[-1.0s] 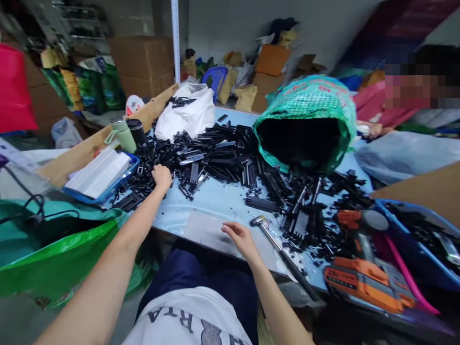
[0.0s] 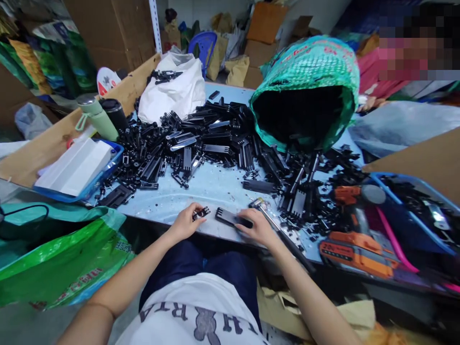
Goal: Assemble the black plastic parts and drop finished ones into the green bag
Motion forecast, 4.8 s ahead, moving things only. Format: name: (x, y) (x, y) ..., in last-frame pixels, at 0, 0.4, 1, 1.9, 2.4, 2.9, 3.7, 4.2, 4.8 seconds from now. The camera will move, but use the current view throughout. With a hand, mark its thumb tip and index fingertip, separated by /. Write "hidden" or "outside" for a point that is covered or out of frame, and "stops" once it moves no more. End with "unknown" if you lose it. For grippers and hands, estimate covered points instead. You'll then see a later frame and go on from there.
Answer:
black slotted plastic plate: (232, 219) (227, 222) (230, 214) (214, 217) (210, 216) (210, 217) (214, 212) stops
black plastic hinge arm: (201, 213) (220, 207) (226, 207) (196, 212) (194, 213) (192, 214) (196, 210) (203, 222) (203, 220)
long black plastic base piece: hidden hidden hidden (256, 210) (234, 231) (239, 230) (245, 224) (245, 228) (245, 228)
left hand: (205, 218)/(204, 210) (218, 213)/(220, 204) (225, 210)/(230, 200) (221, 223)/(227, 215) (231, 240)/(228, 216) (230, 236)/(227, 214) (235, 219)/(231, 206) (227, 170)/(232, 165) (199, 204)/(203, 201)
right hand: (234, 225)/(234, 215) (231, 210)/(225, 199) (230, 221)/(232, 202) (261, 210)/(259, 206) (240, 237)/(245, 234) (243, 234)/(248, 232) (243, 227)/(250, 224) (254, 183)/(254, 182) (246, 182)/(245, 179)

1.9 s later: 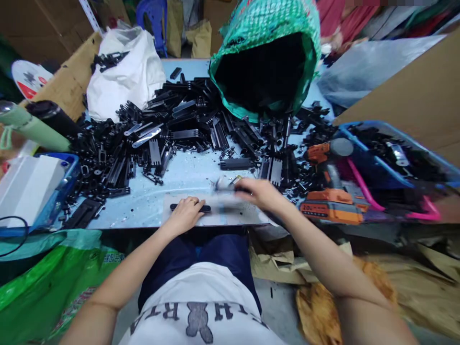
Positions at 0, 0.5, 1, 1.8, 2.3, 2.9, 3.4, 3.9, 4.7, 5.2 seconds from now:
black slotted plastic plate: (195, 208) (191, 208) (189, 210) (192, 204) (195, 204) (195, 204) (196, 205) (204, 206) (217, 274) (205, 188)
black plastic hinge arm: (176, 207) (173, 209) (171, 211) (175, 206) (185, 216) (184, 214) (186, 215) (192, 231) (208, 269) hidden
long black plastic base piece: (231, 192) (214, 219) (217, 217) (224, 208) (225, 212) (225, 212) (225, 212) (225, 212) (232, 281) (206, 193)
left hand: (200, 213)/(206, 204) (212, 228)/(206, 204) (210, 225)/(204, 203) (213, 207)/(208, 193) (199, 157)/(205, 150) (171, 201)/(176, 196) (176, 205)/(181, 200) (204, 221)/(204, 203) (196, 252)/(198, 252) (207, 197)/(201, 177)
right hand: (236, 191)/(235, 187) (219, 223)/(226, 218) (221, 221)/(227, 216) (222, 213)/(229, 207) (227, 164)/(228, 162) (219, 165)/(218, 162) (214, 200)/(213, 199) (213, 209)/(209, 205) (240, 266)/(235, 259) (202, 162)/(204, 152)

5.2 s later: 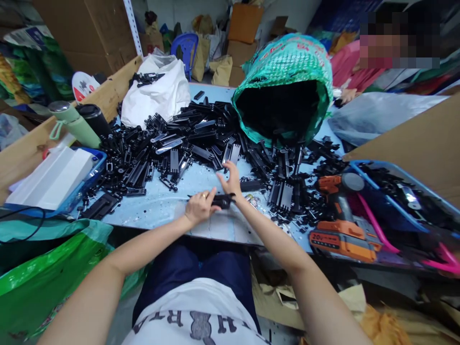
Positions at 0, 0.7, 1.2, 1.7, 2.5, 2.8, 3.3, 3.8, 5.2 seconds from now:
black slotted plastic plate: (218, 199) (202, 175) stops
long black plastic base piece: (219, 204) (202, 180) stops
black slotted plastic plate: (231, 154) (215, 186) (220, 220) (226, 213) (219, 209) (219, 206) (213, 217) (206, 213) (207, 214)
black plastic hinge arm: hidden hidden (166, 176) (216, 205) (214, 201) (215, 199) (198, 205) hidden (194, 223)
long black plastic base piece: hidden hidden hidden hidden hidden hidden hidden (267, 161) (233, 223)
left hand: (222, 208)/(217, 188) (139, 161)/(136, 159) (163, 188)/(168, 191) (212, 210)/(215, 198) (211, 207)/(214, 195) (211, 205)/(216, 192) (203, 214)/(210, 201) (207, 218)/(211, 207) (230, 188)/(231, 183)
right hand: (219, 174)/(222, 166) (215, 192)/(217, 177) (226, 227)/(217, 213) (226, 203)/(219, 194) (222, 212)/(218, 196) (219, 213)/(218, 195) (251, 171)/(252, 163) (266, 172)/(269, 166) (232, 229)/(236, 224)

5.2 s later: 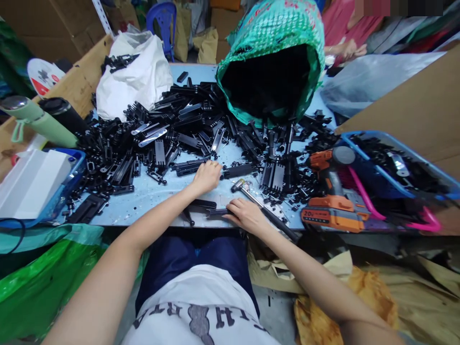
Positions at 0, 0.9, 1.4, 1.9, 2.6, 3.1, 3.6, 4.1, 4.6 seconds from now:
black slotted plastic plate: (201, 204) (201, 204) (197, 205) (197, 206) (200, 205) (202, 204) (221, 267) (196, 173) (191, 172)
black plastic hinge arm: (188, 216) (188, 216) (186, 216) (186, 217) (188, 217) (197, 233) (212, 259) hidden hidden
long black plastic base piece: (221, 213) (222, 217) (222, 217) (222, 217) (222, 217) (217, 214) (232, 280) (197, 178) (191, 177)
black slotted plastic plate: (238, 171) (238, 171) (238, 171) (238, 171) (238, 171) (238, 171) (238, 171) (228, 170) (200, 206)
left hand: (219, 176)/(220, 172) (169, 198)/(176, 201) (171, 200)/(178, 206) (177, 203)/(184, 200) (189, 211)/(190, 199) (202, 220)/(197, 208) (193, 272)/(216, 250) (199, 175)/(193, 160) (143, 183)/(150, 176)
right hand: (223, 218)/(228, 212) (245, 178)/(247, 177) (212, 202)/(213, 203) (214, 212)/(209, 205) (213, 221)/(210, 207) (217, 219)/(227, 210) (219, 237)/(197, 219) (229, 177)/(223, 167) (199, 207)/(201, 192)

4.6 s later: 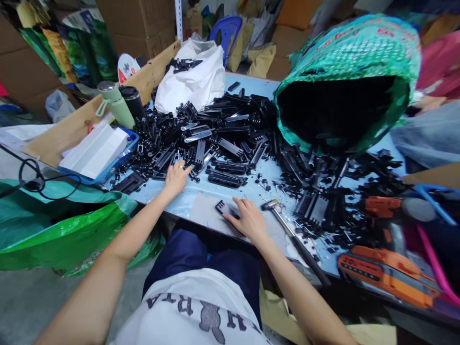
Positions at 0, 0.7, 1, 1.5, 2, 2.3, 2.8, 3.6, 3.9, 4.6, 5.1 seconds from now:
black slotted plastic plate: (230, 211) (237, 219) (238, 208) (241, 210) (238, 216) (235, 215) (224, 212) (216, 209) (213, 209) (228, 209) (228, 209)
black plastic hinge arm: hidden (216, 189) (221, 197) (234, 200) (229, 200) (227, 198) (218, 200) (204, 205) (202, 205) (215, 219) (215, 219)
long black plastic base piece: hidden hidden hidden hidden hidden hidden hidden (250, 230) (250, 226) (262, 231) (262, 231)
left hand: (182, 174)/(188, 169) (215, 194)/(221, 186) (220, 200)/(224, 192) (232, 208)/(237, 198) (226, 204)/(229, 189) (233, 213)/(246, 214) (222, 210)/(228, 205) (240, 238)/(238, 213) (236, 230)/(234, 215) (259, 187)/(260, 188) (213, 196)/(210, 199)
right hand: (228, 212)/(233, 199) (236, 229)/(223, 226) (234, 207)/(240, 195) (242, 206)/(235, 192) (239, 206)/(234, 192) (307, 170)/(311, 163) (319, 176)/(334, 175) (249, 234)/(254, 230) (251, 230)/(255, 227) (281, 183)/(276, 180) (259, 206)/(257, 202)

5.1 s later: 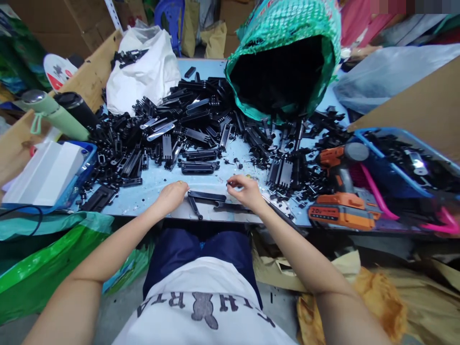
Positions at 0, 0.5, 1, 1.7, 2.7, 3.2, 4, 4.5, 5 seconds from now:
black slotted plastic plate: (207, 196) (209, 197) (210, 197) (216, 200) (194, 200) (192, 196) (226, 269) (209, 180) (194, 173)
black plastic hinge arm: (195, 208) (195, 208) (196, 208) (192, 195) (189, 196) (197, 215) (217, 266) hidden hidden
long black plastic base piece: (234, 208) (234, 208) (234, 208) (234, 208) (234, 208) (234, 208) (248, 293) (210, 184) (194, 178)
black slotted plastic plate: hidden hidden hidden hidden (221, 136) (221, 136) (221, 136) (224, 132) (215, 146)
left hand: (187, 189)/(186, 192) (193, 194)/(196, 191) (190, 195)/(196, 187) (222, 210)/(219, 197) (198, 206)/(194, 212) (200, 208)/(199, 208) (202, 262)/(225, 257) (206, 188)/(208, 176) (144, 165)/(144, 165)
right hand: (230, 185)/(228, 182) (227, 195)/(223, 191) (229, 200)/(222, 195) (229, 209)/(222, 196) (194, 201)/(185, 191) (197, 205)/(189, 196) (224, 248)/(207, 239) (221, 140)/(232, 131) (215, 156)/(215, 149)

